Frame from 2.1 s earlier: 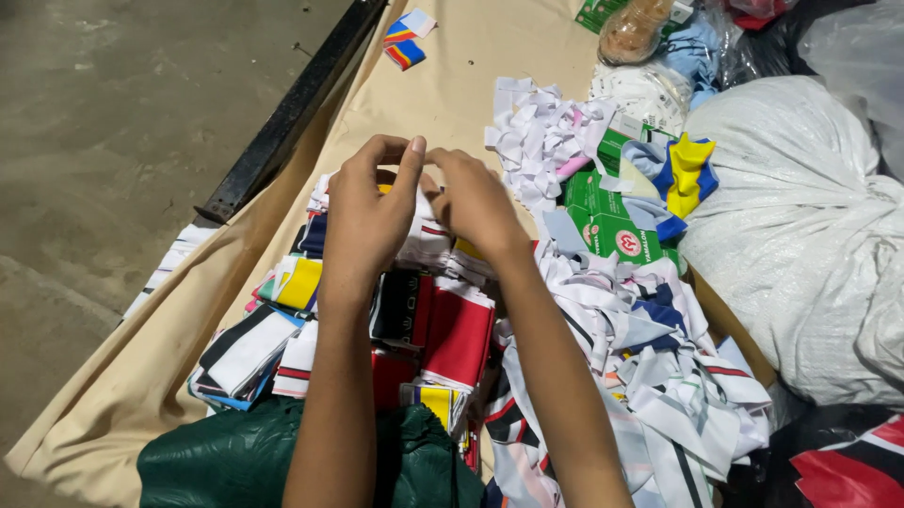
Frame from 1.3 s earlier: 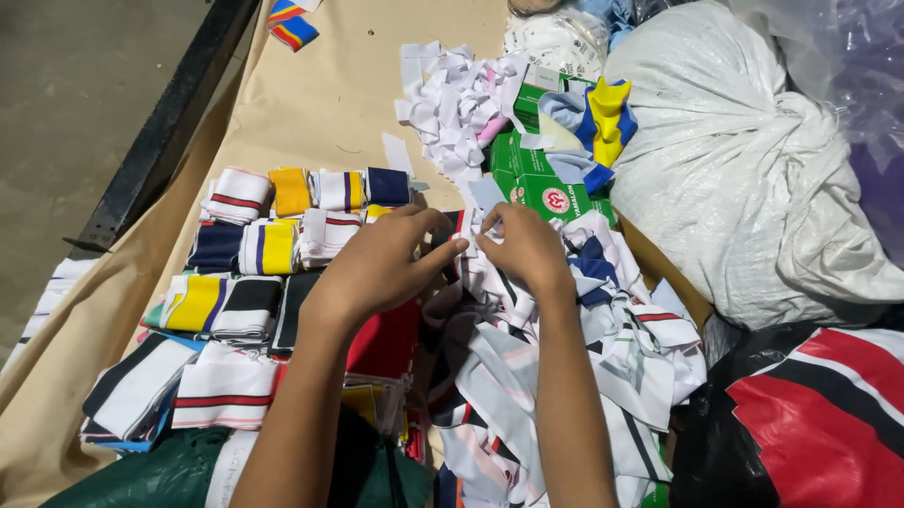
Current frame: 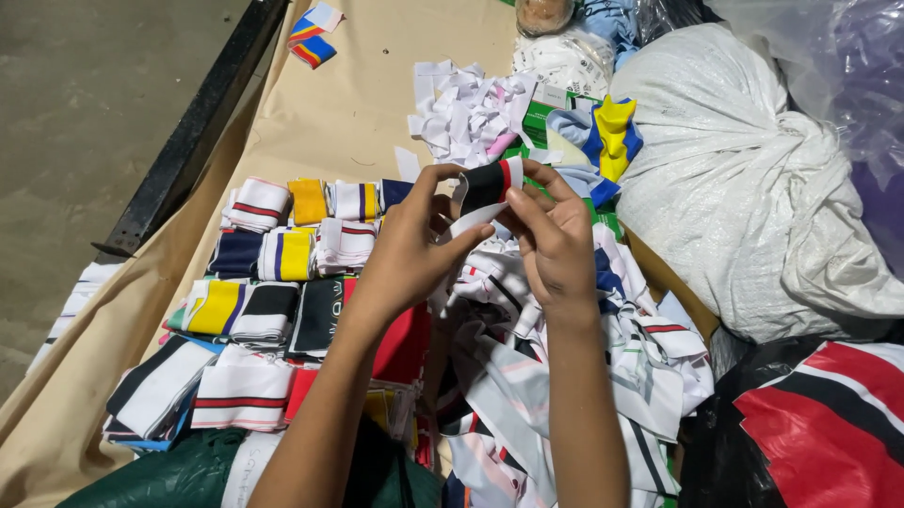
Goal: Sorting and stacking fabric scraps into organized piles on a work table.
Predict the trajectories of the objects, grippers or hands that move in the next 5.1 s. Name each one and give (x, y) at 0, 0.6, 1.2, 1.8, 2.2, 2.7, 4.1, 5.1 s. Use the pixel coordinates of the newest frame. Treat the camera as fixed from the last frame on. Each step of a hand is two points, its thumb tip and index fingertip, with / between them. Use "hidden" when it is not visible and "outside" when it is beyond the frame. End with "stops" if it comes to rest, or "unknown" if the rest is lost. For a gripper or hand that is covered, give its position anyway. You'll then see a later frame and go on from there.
black fabric strip with red and white edge: (483, 190) (493, 187) (446, 202) (430, 194) (453, 215) (408, 186) (426, 193) (451, 195)
left hand: (488, 230)/(463, 176) (500, 242)/(472, 281) (431, 179)/(446, 178) (434, 158)/(436, 148) (385, 145)/(390, 139) (456, 164)/(424, 170) (433, 173)/(394, 149) (468, 188)/(425, 150)
right hand: (512, 194)/(516, 165) (520, 201)/(548, 148) (469, 215)/(491, 171) (451, 224)/(456, 247) (543, 259)/(544, 257) (467, 229)/(477, 204) (450, 211)/(454, 218) (467, 199)/(477, 187)

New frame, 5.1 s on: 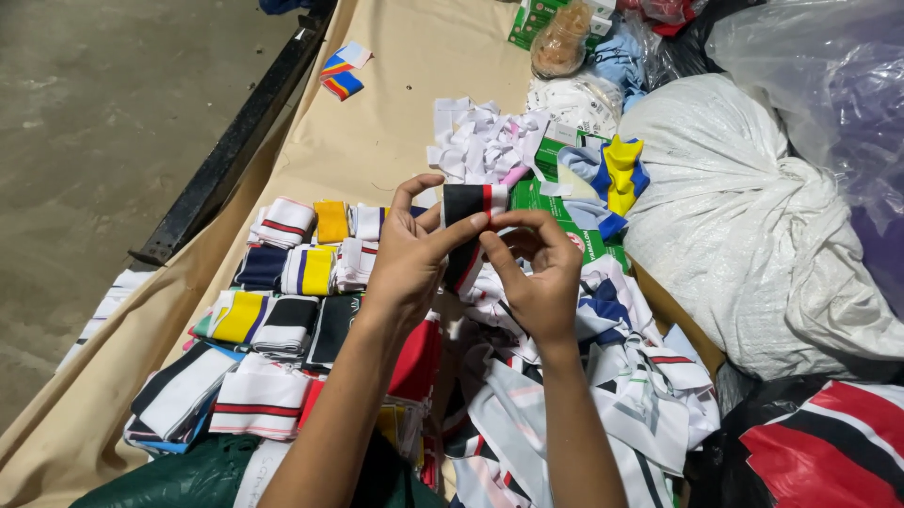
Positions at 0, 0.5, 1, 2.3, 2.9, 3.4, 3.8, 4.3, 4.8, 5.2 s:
black fabric strip with red and white edge: (470, 226) (499, 255) (497, 259) (487, 259) (486, 261) (428, 223) (400, 230) (399, 238) (487, 237) (499, 236)
left hand: (485, 219)/(446, 183) (500, 265)/(481, 221) (482, 250)/(482, 213) (490, 218)/(487, 190) (506, 241)/(500, 282) (390, 168)/(440, 155) (286, 179)/(324, 144) (300, 182)/(327, 150) (489, 214)/(515, 212) (507, 235)/(524, 200)
right hand: (484, 230)/(493, 219) (531, 221)/(523, 217) (571, 209)/(564, 203) (514, 212)/(520, 204) (517, 232)/(517, 230) (433, 269)/(438, 272) (479, 261)/(481, 265) (494, 243)/(495, 229) (493, 235)/(499, 225) (514, 231)/(518, 217)

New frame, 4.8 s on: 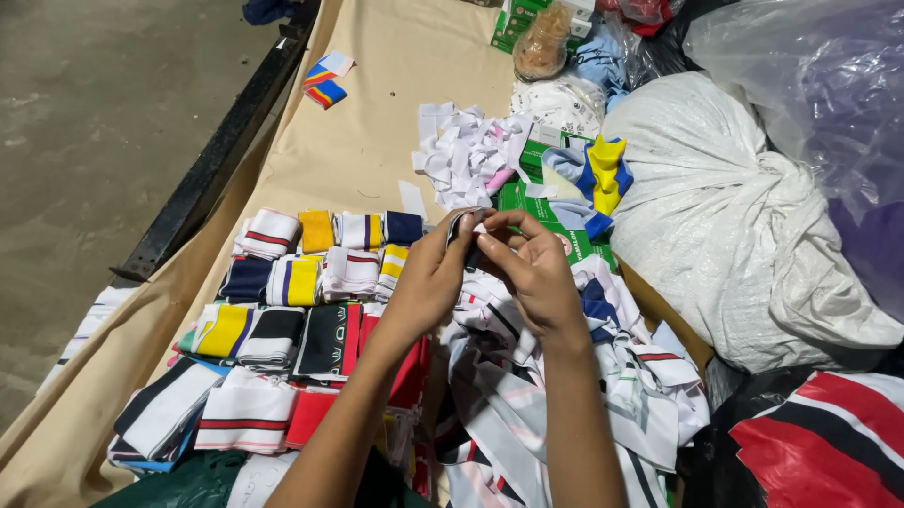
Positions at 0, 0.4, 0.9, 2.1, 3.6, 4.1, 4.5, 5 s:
black fabric strip with red and white edge: (470, 237) (483, 236) (485, 244) (497, 246) (441, 231) (433, 233) (433, 232) (469, 227)
left hand: (472, 214)/(498, 212) (489, 235)/(506, 200) (515, 265)/(495, 208) (499, 272)/(517, 275) (445, 210)/(468, 202) (429, 209)/(461, 201) (429, 205)/(458, 201) (483, 215)/(505, 175)
right hand: (477, 235)/(483, 225) (498, 231)/(502, 217) (483, 231)/(495, 213) (529, 217)/(529, 211) (440, 255)/(433, 256) (438, 266)/(431, 266) (443, 260)/(435, 262) (492, 224)/(480, 221)

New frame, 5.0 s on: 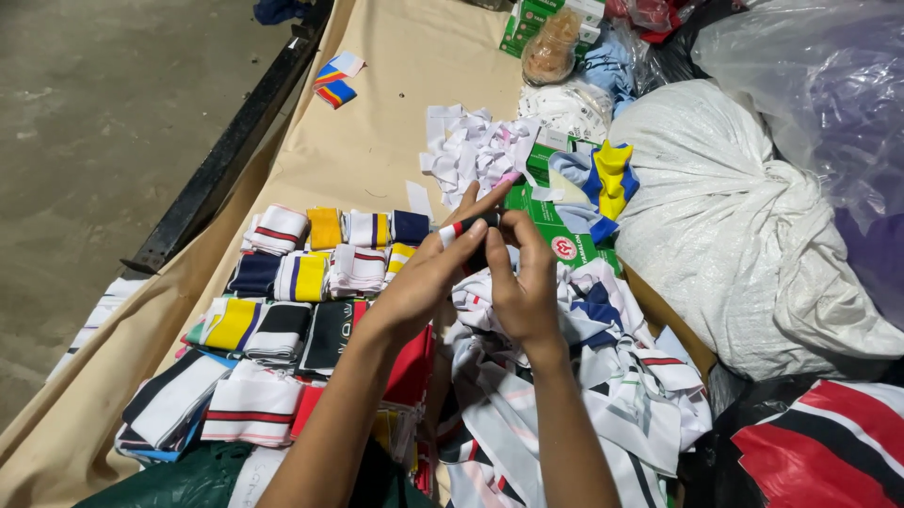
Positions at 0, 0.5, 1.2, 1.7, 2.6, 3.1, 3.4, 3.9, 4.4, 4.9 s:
black fabric strip with red and white edge: (473, 233) (485, 233) (482, 238) (468, 240) (412, 201) (205, 283) (198, 358) (285, 305) (223, 299) (224, 333)
left hand: (488, 220)/(510, 181) (482, 221)/(485, 235) (472, 219)/(479, 227) (447, 208)/(459, 232) (435, 203)/(437, 201) (435, 221)/(434, 262) (476, 240)/(473, 271) (505, 261)/(506, 289) (507, 274)/(513, 296) (507, 278)/(508, 297)
right hand: (496, 230)/(484, 227) (512, 222)/(496, 248) (504, 222)/(489, 227) (489, 231)/(480, 230) (450, 190)/(443, 217) (187, 256)/(203, 260) (162, 345)/(199, 332) (275, 280)/(283, 284) (219, 279)/(228, 285) (222, 307)/(232, 300)

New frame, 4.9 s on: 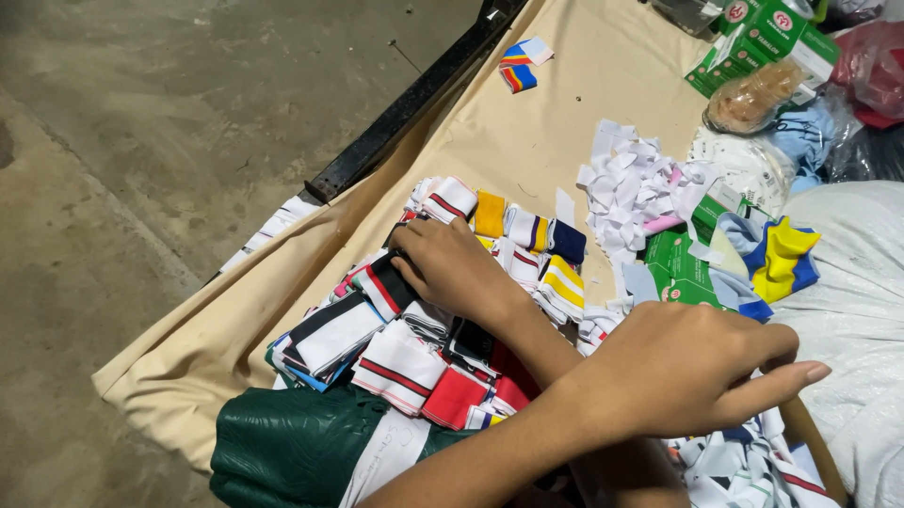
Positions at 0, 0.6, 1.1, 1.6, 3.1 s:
left hand: (811, 376)/(753, 379) (812, 383)/(756, 383) (817, 393)/(761, 389) (765, 324)/(750, 334) (695, 395)/(662, 356)
right hand: (395, 259)/(401, 255) (409, 258)/(392, 261) (411, 258)/(396, 249) (631, 323)/(625, 308) (689, 319)/(682, 316)

